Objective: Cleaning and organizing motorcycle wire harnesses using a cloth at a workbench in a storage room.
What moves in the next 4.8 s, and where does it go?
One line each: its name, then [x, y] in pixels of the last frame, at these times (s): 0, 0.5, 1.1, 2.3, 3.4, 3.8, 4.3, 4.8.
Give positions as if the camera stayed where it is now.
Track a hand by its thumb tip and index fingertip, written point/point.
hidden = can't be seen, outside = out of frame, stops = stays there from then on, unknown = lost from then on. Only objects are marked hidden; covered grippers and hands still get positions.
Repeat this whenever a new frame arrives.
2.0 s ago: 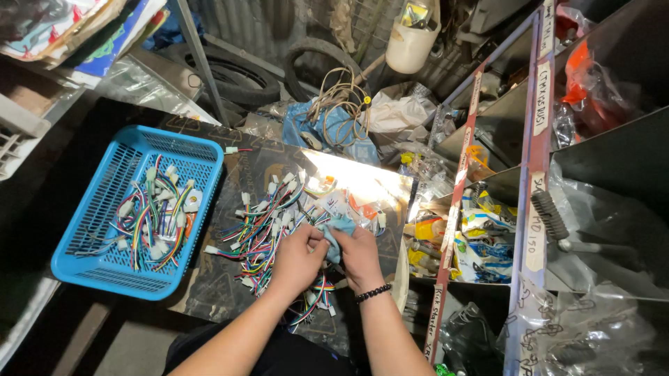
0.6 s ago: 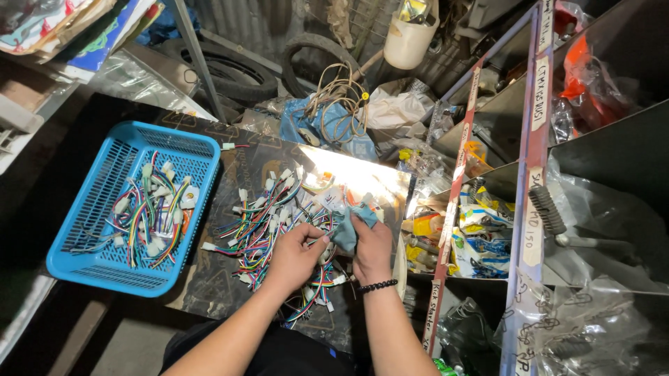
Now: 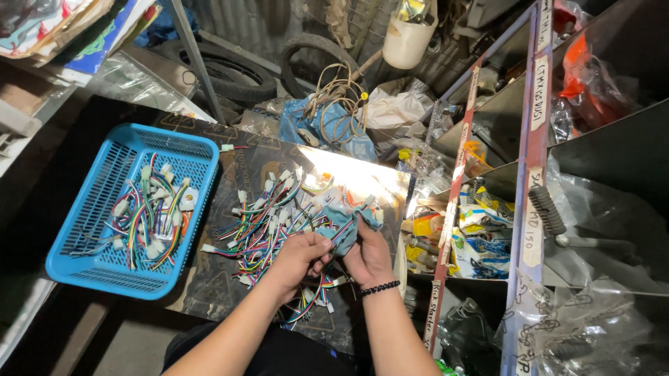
wire harness with white connector: [342, 228] [333, 236] [334, 226] [341, 227] [336, 208] [340, 211] stops
left hand: [328, 243]/[329, 248] [331, 240]/[331, 240] [336, 238]/[337, 242] [338, 242]/[341, 248] [326, 224]/[329, 231] [330, 228]/[332, 233] [337, 233]/[339, 236] [328, 234]/[333, 238]
right hand: [354, 218]/[352, 209] [349, 220]/[352, 217] [341, 222]/[343, 225] [354, 217]/[357, 216] [343, 213]/[343, 217] [350, 212]/[345, 220] [358, 207]/[354, 214] [341, 219]/[338, 222]

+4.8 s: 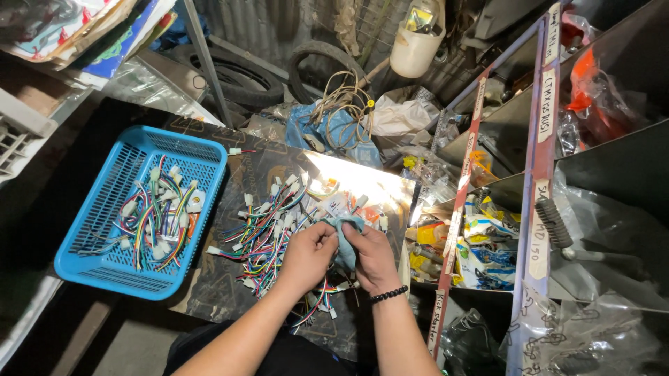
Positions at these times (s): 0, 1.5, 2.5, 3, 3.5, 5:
wire harness with white connector: [350, 217] [347, 236] [357, 209] [356, 206] [362, 208] [344, 236]
left hand: [333, 239]/[338, 243] [343, 247]/[344, 253] [334, 243]/[337, 247] [335, 241]/[338, 246] [338, 246]/[338, 253] [332, 251]/[333, 256]
right hand: [347, 226]/[343, 228] [365, 222]/[365, 223] [342, 233]/[346, 232] [344, 231]/[345, 227] [361, 226]/[363, 224] [364, 221]/[369, 223]

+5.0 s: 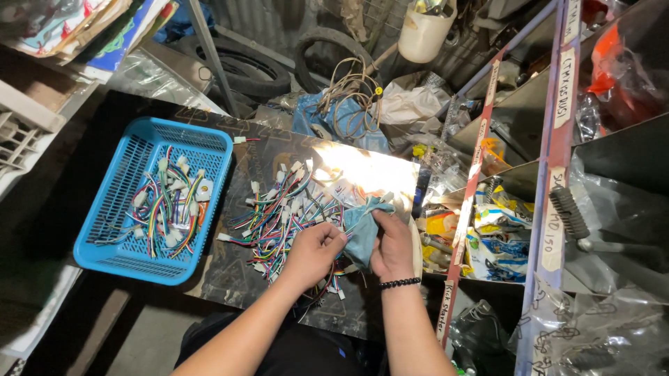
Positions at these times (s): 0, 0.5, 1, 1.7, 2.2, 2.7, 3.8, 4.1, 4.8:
light blue cloth: [362, 229] [366, 229] [354, 230] [358, 234] [342, 235] [296, 238] [250, 214] [299, 234] [362, 272]
wire harness with white connector: [353, 226] [358, 232] [355, 234] [356, 234] [339, 227] [293, 207] [236, 205] [288, 218] [337, 240]
left hand: [342, 240]/[342, 246] [346, 248]/[347, 253] [355, 242]/[354, 254] [350, 243]/[351, 257] [331, 238]/[337, 243] [284, 225]/[288, 220] [239, 213]/[235, 204] [290, 224]/[288, 217] [333, 243]/[331, 237]
right hand: [374, 210]/[378, 212] [378, 209]/[384, 219] [355, 217]/[362, 222] [363, 216]/[368, 227] [356, 215]/[354, 225] [299, 208]/[298, 214] [248, 199]/[248, 199] [301, 216]/[305, 216] [368, 254]/[368, 254]

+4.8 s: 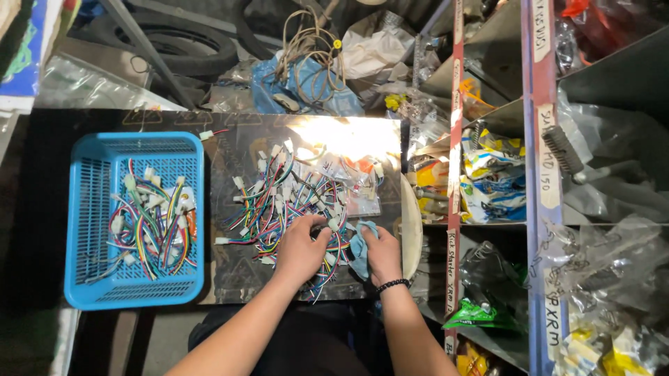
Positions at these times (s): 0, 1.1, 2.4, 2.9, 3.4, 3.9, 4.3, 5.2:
light blue cloth: [361, 249] [340, 250] [357, 236] [349, 234] [355, 236] [353, 224] [345, 223] [340, 226]
wire harness with white connector: [330, 227] [331, 233] [349, 214] [345, 213] [352, 219] [346, 205] [338, 209] [338, 212]
left hand: [327, 231]/[323, 224] [334, 242]/[330, 240] [346, 233]/[346, 219] [340, 231]/[342, 220] [348, 238]/[348, 226] [345, 226]/[345, 212] [340, 232]/[339, 217] [334, 225]/[340, 219]
right hand: [363, 230]/[363, 229] [333, 241]/[339, 243] [358, 215]/[363, 210] [354, 210]/[354, 208] [364, 210]/[361, 214] [360, 199]/[357, 201] [348, 204]/[347, 204] [345, 200]/[340, 207]

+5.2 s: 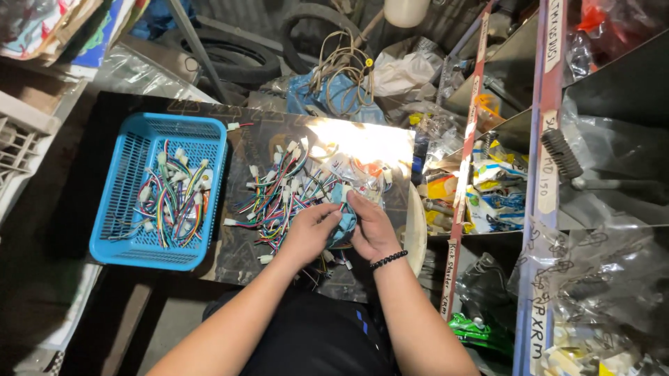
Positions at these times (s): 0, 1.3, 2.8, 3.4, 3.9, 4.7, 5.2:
left hand: [338, 216]/[344, 212] [339, 217]/[345, 212] [349, 218]/[353, 225] [341, 214]/[346, 210] [346, 220]/[346, 219] [341, 224]/[343, 220] [337, 227]/[338, 224]
right hand: [349, 190]/[344, 196] [360, 190]/[349, 190] [364, 190]/[358, 199] [352, 188]/[349, 191] [360, 185]/[353, 195] [348, 191]/[347, 196] [349, 188]/[345, 199]

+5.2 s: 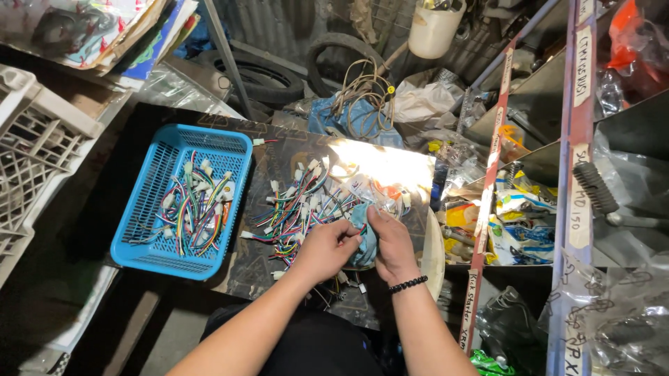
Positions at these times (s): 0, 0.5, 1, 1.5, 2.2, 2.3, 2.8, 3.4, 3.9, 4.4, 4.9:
light blue cloth: [363, 235] [364, 236] [365, 236] [375, 238] [401, 248] [404, 250] [407, 271] [406, 272] [409, 273] [414, 278] [413, 280]
wire harness with white connector: [362, 230] [362, 232] [364, 231] [371, 233] [398, 240] [403, 241] [410, 256] [407, 262] [408, 263] [413, 263] [414, 267]
left hand: [356, 243]/[357, 240] [357, 244]/[358, 242] [359, 242]/[358, 243] [365, 246]/[368, 241] [391, 250]/[394, 244] [395, 250]/[400, 244] [406, 263]/[407, 259] [403, 273]/[401, 271] [402, 274]/[400, 273] [408, 273]/[405, 271] [408, 274]/[408, 274]
right hand: [370, 204]/[366, 216] [376, 204]/[369, 215] [373, 208]/[368, 217] [385, 209]/[380, 216] [410, 221]/[406, 226] [418, 222]/[412, 229] [419, 241]/[413, 249] [417, 239]/[410, 247] [415, 245]/[414, 252] [420, 245]/[418, 252] [420, 249]/[419, 256]

